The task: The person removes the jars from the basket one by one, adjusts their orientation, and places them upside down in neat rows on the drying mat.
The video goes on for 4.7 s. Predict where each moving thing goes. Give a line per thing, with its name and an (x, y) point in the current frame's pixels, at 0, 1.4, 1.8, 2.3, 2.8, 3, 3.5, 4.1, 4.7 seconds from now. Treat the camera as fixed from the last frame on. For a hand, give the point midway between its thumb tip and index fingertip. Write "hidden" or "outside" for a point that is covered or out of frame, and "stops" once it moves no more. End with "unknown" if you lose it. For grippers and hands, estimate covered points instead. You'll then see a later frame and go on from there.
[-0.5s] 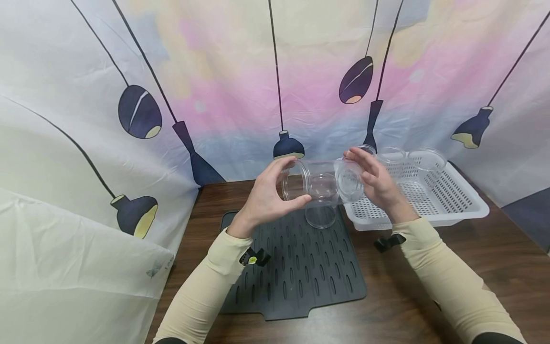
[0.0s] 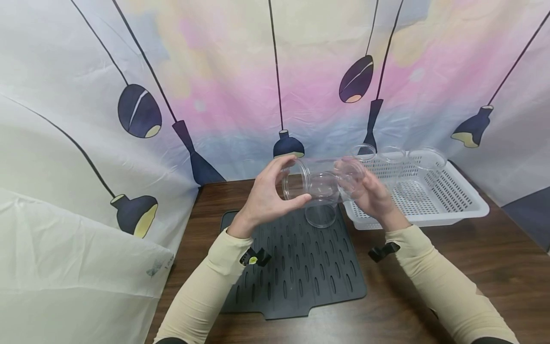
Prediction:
wide clear plastic jar: (327, 181) (327, 181) (329, 182) (333, 183) (332, 185) (332, 187) (332, 192) (331, 208) (330, 219)
left hand: (298, 176) (295, 180) (288, 183) (271, 192) (257, 203) (254, 207) (248, 221) (246, 235) unknown
right hand: (344, 167) (346, 169) (348, 165) (352, 164) (353, 166) (351, 167) (345, 171) (333, 190) (323, 206)

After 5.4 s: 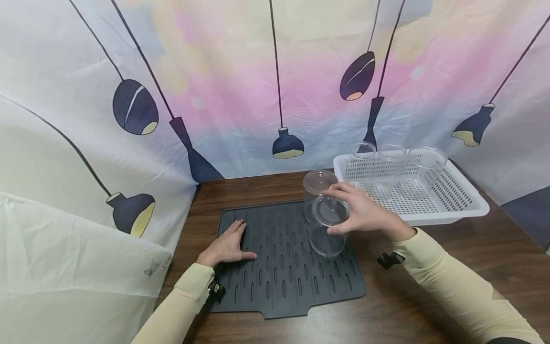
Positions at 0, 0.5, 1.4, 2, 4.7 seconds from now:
right hand: (318, 212) (317, 215) (317, 214) (316, 212) (374, 139)

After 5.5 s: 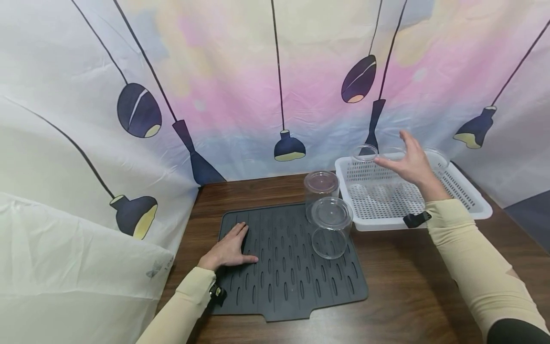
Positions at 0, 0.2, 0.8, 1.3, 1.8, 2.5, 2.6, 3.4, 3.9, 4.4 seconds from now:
tall clear plastic jar: (389, 173) (389, 173) (389, 173) (389, 173) (390, 172) (390, 165) (390, 163) (381, 161) (373, 166) (358, 174)

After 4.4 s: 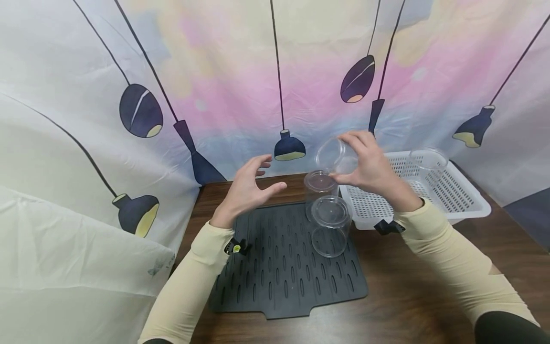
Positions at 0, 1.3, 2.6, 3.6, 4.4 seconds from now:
tall clear plastic jar: (357, 172) (328, 177) (326, 176) (328, 173) (331, 169)
left hand: (273, 169) (295, 173) (289, 174) (289, 172) (284, 171)
right hand: (328, 158) (296, 179) (342, 143) (349, 158) (355, 154)

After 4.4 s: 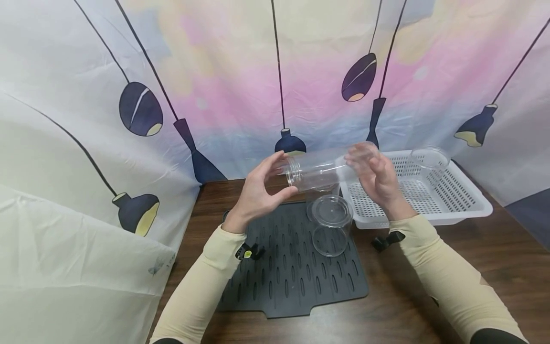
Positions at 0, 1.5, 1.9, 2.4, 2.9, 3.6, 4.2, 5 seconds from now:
tall clear plastic jar: (332, 168) (337, 207) (333, 229) (333, 242) (337, 251) (339, 254) stops
left hand: (284, 171) (265, 218) (264, 227) (264, 233) unknown
right hand: (356, 153) (344, 184) (333, 209) (326, 228) (325, 238) (325, 244) stops

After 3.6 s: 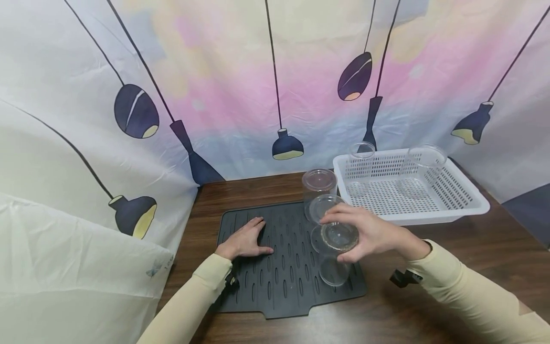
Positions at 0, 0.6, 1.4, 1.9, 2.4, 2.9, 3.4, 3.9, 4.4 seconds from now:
right hand: (322, 244) (321, 247) (322, 245) (334, 191) (348, 157) (358, 144) (363, 140) (363, 141) (361, 146)

